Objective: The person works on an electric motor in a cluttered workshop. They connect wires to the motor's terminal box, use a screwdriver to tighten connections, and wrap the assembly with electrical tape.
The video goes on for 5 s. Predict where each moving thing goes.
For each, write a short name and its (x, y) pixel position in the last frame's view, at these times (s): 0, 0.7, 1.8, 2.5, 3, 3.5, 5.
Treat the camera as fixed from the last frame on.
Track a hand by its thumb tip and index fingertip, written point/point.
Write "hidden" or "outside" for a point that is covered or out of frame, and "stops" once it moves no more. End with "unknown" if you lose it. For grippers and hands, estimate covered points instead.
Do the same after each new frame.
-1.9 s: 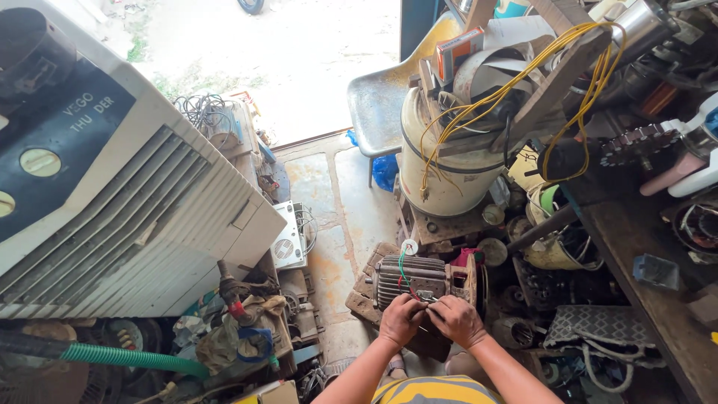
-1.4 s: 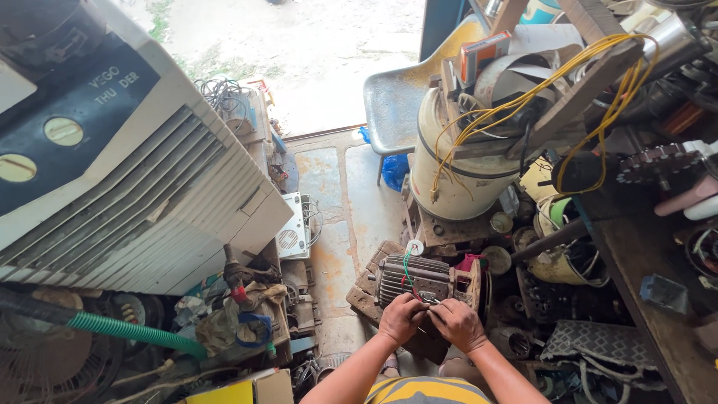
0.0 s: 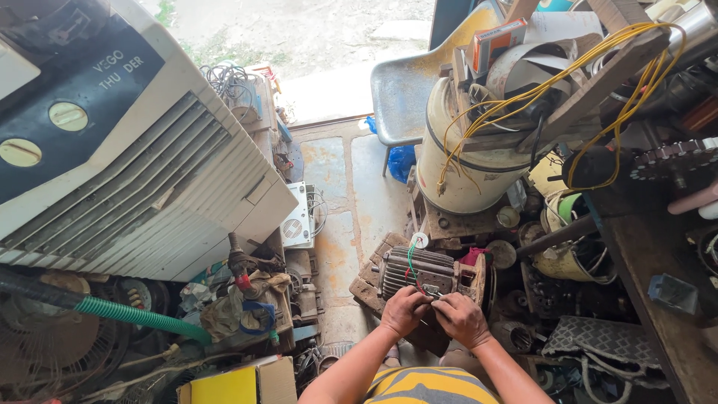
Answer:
left hand: (427, 306)/(428, 300) (426, 306)/(427, 301) (423, 308)/(427, 299) (426, 308)/(429, 298) (429, 309)/(432, 299) (430, 308)/(433, 298) (443, 308)/(432, 304)
right hand: (437, 310)/(435, 302) (436, 309)/(433, 300) (428, 305)/(439, 303) (433, 307)/(437, 304) (437, 307)/(442, 304) (438, 307)/(442, 302) (450, 306)/(450, 303)

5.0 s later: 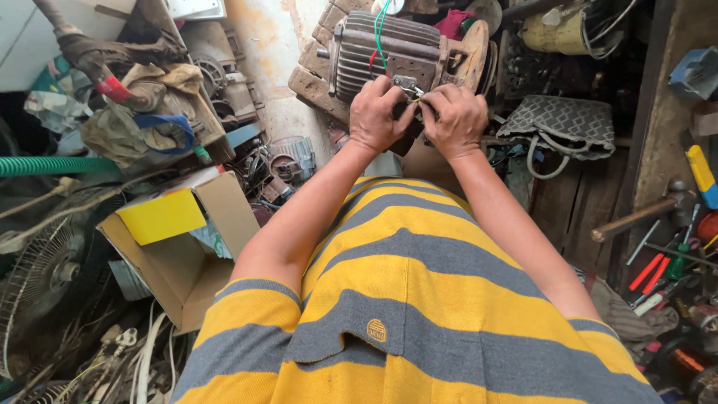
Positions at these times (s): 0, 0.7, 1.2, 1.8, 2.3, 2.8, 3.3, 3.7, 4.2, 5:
right hand: (423, 103)/(425, 100) (402, 103)/(411, 101) (400, 101)/(403, 99) (396, 100)/(401, 99) (401, 106)/(406, 107) stops

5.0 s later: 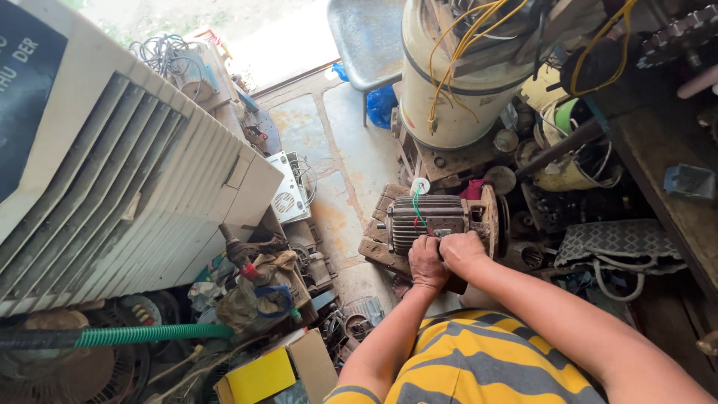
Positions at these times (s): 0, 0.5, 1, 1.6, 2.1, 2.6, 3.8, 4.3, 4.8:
left hand: (452, 250)/(442, 239) (445, 248)/(437, 243) (437, 255)/(422, 239) (404, 307)/(389, 298) (398, 335)/(382, 329) (402, 253)/(395, 249) (416, 244)/(412, 240) (420, 239)/(416, 234) (433, 246)/(428, 243)
right hand: (445, 255)/(448, 254) (436, 252)/(440, 253) (608, 298)/(615, 300) (699, 262)/(705, 261) (713, 248)/outside (462, 243)/(459, 235) (575, 260)/(578, 257) (705, 268)/(710, 264) outside

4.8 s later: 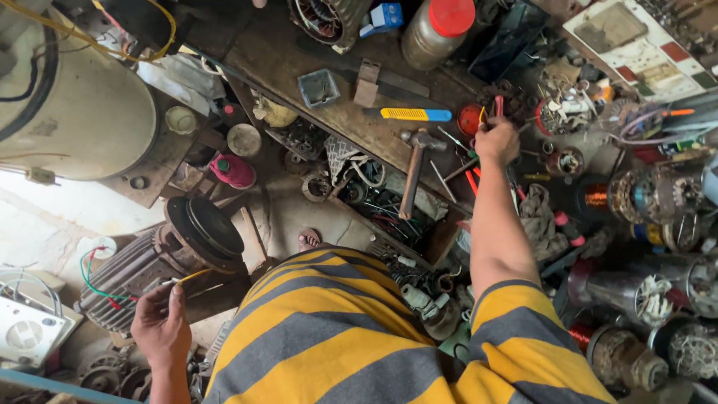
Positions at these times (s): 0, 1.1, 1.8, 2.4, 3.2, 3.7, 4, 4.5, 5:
short yellow wire: hidden (268, 234) (245, 224) (217, 258) (218, 246) (219, 239) (195, 258) (201, 267) (201, 267)
left hand: (176, 289)/(172, 288) (200, 288)/(208, 269) (194, 279)/(205, 275) (187, 293)/(177, 288) (189, 281)/(176, 275) (188, 278)/(180, 276) (186, 282)/(173, 278) (176, 287)/(168, 286) (180, 290)/(170, 285)
right hand: (479, 120)/(486, 117) (258, 220)/(251, 222) (192, 285)/(184, 279) (191, 269)/(190, 266) (186, 261)/(185, 254) (186, 260)/(185, 253) (181, 256)/(177, 240) (407, 136)/(406, 128) (385, 132)/(390, 128)

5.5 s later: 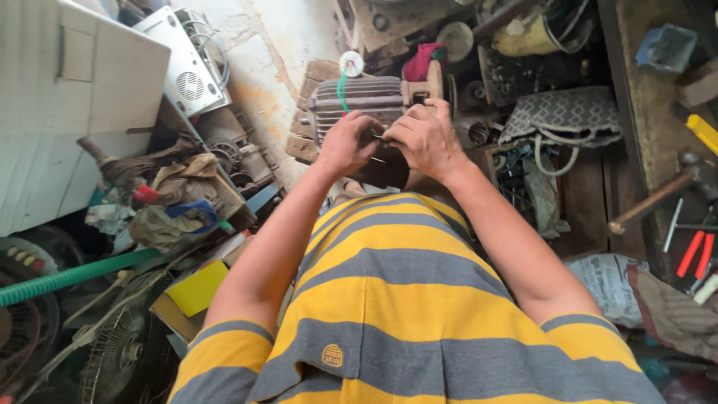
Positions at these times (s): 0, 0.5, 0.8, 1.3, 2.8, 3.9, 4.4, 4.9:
right hand: (394, 143)/(390, 135) (392, 137)/(390, 130) (390, 133)/(386, 131) (606, 126)/(613, 122) (393, 137)/(384, 130) (393, 131)/(388, 127) (395, 135)/(384, 132) (388, 134)/(387, 125)

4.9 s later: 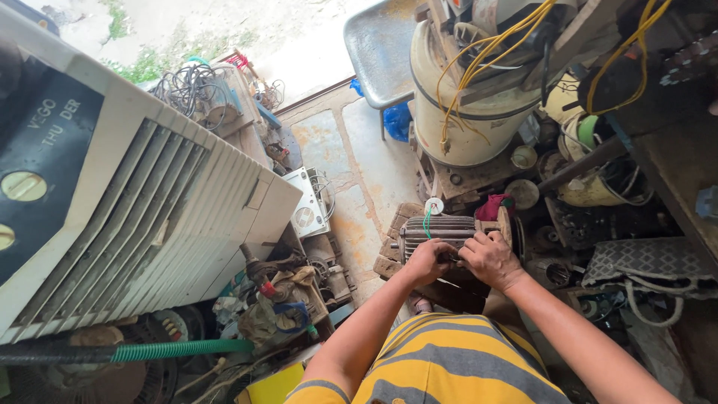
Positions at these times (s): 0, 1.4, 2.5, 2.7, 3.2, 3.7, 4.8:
left hand: (449, 266)/(455, 253) (449, 266)/(457, 253) (456, 266)/(478, 253) (456, 265)/(477, 254) (456, 264)/(469, 255) (431, 271)/(443, 254) (430, 264)/(425, 248)
right hand: (464, 261)/(462, 254) (463, 264)/(466, 256) (479, 264)/(477, 257) (482, 264)/(476, 257) (471, 265)/(474, 257) (454, 259)/(457, 258) outside

